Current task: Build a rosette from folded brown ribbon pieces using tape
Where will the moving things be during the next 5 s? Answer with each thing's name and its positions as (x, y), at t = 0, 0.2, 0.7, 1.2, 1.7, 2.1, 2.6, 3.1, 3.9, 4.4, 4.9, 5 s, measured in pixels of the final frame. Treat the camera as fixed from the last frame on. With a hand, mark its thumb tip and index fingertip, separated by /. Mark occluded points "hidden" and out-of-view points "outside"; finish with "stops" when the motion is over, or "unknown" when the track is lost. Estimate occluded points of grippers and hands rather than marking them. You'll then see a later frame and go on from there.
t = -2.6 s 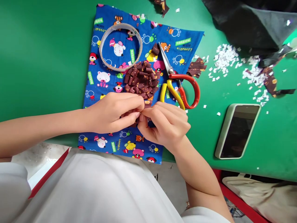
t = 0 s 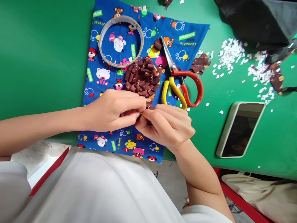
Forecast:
left hand: (136, 111)/(136, 119) (136, 111)/(136, 117) (138, 111)/(136, 116) (138, 112)/(136, 118) (137, 111)/(136, 116) (138, 109)/(138, 115) (139, 106)/(140, 110) (142, 109)/(137, 116) (141, 108)/(136, 116) (140, 110)/(135, 117) stops
right hand: (140, 112)/(144, 122) (141, 112)/(145, 122) (145, 111)/(144, 119) (145, 112)/(146, 123) (146, 111)/(144, 120) (147, 110)/(144, 118) (149, 107)/(145, 114) (150, 108)/(149, 116) (149, 108)/(145, 115) (148, 110)/(144, 118) (146, 110)/(144, 118) (145, 111)/(144, 119)

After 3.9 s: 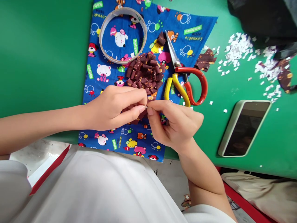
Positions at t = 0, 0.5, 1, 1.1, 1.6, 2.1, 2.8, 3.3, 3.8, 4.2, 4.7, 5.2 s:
small brown ribbon piece: (146, 108) (145, 109) (145, 109) (145, 110) (145, 109) (146, 109) (143, 108) (143, 108) (145, 108) (149, 104) (147, 102) (148, 101)
left hand: (142, 107)/(137, 115) (141, 108)/(137, 116) (141, 109)/(137, 116) (140, 109)/(136, 116) (139, 109)/(136, 116) (142, 109)/(137, 115) (136, 107)/(134, 115) (137, 108)/(133, 114) (138, 106)/(134, 113) (138, 107)/(135, 113) (136, 106)/(132, 114) (149, 106)/(138, 104)
right hand: (151, 107)/(147, 113) (150, 108)/(146, 116) (148, 109)/(146, 116) (147, 109)/(146, 117) (149, 108)/(147, 117) (150, 109)/(148, 116) (146, 108)/(146, 118) (145, 110)/(146, 119) (151, 109)/(151, 118) (156, 102)/(150, 110) (151, 102)/(145, 108) (151, 101)/(147, 107)

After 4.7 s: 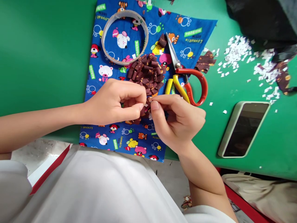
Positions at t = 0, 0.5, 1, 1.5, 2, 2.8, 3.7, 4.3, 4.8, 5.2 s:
small brown ribbon piece: (148, 102) (149, 101) (150, 100) (147, 100) (147, 99) (140, 100) (152, 107) (150, 102) (151, 101) (149, 105)
left hand: (138, 106)/(134, 114) (150, 106)/(139, 104) (149, 105)/(138, 99) (149, 104)/(139, 99) (145, 102)/(140, 99) (134, 102)/(146, 107) (150, 112)/(145, 111) (148, 107)/(142, 107) (146, 105)/(141, 107) (147, 106)/(144, 109)
right hand: (153, 102)/(147, 108) (153, 102)/(148, 107) (153, 103)/(158, 101) (148, 105)/(149, 105) (160, 98)/(160, 100) (229, 60)/(225, 66) (157, 102)/(150, 106) (154, 103)/(151, 106) (151, 105)/(148, 108) (151, 103)/(152, 110)

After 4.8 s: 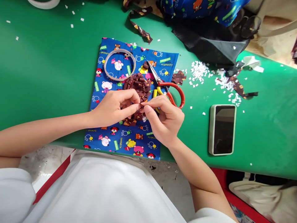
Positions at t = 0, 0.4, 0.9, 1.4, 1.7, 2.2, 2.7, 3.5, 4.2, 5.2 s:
white tape roll: (120, 65) (120, 65) (121, 65) (128, 53) (146, 20) (146, 28) (151, 23) (147, 19) (149, 17) (153, 19)
red and yellow scissors: (161, 85) (161, 85) (161, 85) (161, 83) (156, 83) (182, 48) (160, 73) (161, 70) (158, 71) (158, 72)
small brown ribbon piece: (142, 105) (142, 108) (141, 115) hidden hidden hidden hidden hidden hidden hidden
left hand: (140, 108)/(136, 110) (141, 109)/(138, 112) (125, 83)/(124, 77) (123, 74)/(121, 73) (143, 43)/(135, 44) (148, 43)/(147, 37) (146, 44)/(145, 39) (145, 39)/(140, 35) (141, 41)/(144, 35) (142, 47)/(148, 40)
right hand: (143, 107)/(141, 110) (143, 106)/(144, 111) (142, 113)/(142, 117) (159, 95)/(152, 93) (160, 98)/(161, 89) (171, 61)/(184, 64) (159, 80)/(165, 73) (160, 77)/(166, 71) (161, 77)/(163, 73) (160, 78)/(157, 77)

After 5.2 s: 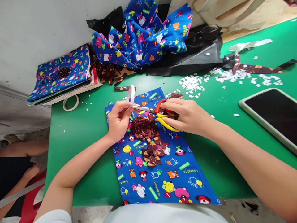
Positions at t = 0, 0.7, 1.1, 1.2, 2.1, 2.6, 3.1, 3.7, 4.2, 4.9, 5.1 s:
white tape roll: (131, 95) (133, 95) (132, 96) (132, 96) (123, 95) (118, 98) stops
small brown ribbon piece: hidden hidden hidden hidden hidden hidden hidden (171, 98) (174, 90) (146, 115) (145, 115)
left hand: (134, 109)/(135, 107) (136, 110)/(136, 106) (136, 109)/(135, 106) (136, 109)/(136, 106) (128, 106)/(130, 104) (128, 105)/(132, 106) (139, 112)/(138, 111) (142, 113)/(139, 110) (144, 115)/(142, 115) stops
right hand: (160, 116)/(158, 113) (161, 117)/(161, 114) (160, 116)/(159, 113) (160, 116)/(159, 113) (163, 111)/(164, 110) (162, 115)/(169, 110) (175, 97)/(173, 96) (172, 97)/(173, 98) (175, 90)/(179, 92) (149, 116)/(145, 116) (150, 115)/(142, 116)

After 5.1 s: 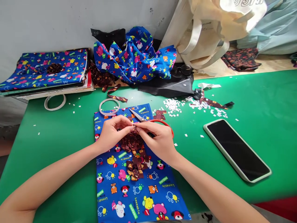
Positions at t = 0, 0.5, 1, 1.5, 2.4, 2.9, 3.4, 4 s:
small brown ribbon piece: (135, 126) (134, 126) (134, 127) (136, 130) (134, 132) (137, 132) stops
left hand: (135, 128)/(132, 127) (134, 127)/(131, 126) (132, 127)/(132, 129) (134, 130)/(133, 132) (133, 133)/(134, 137) stops
right hand: (139, 128)/(132, 127) (138, 130)/(129, 131) (137, 130)/(133, 131) (138, 130)/(137, 134) (132, 134)/(140, 142) (139, 131)/(137, 137) (139, 133)/(138, 137) (140, 133)/(141, 139)

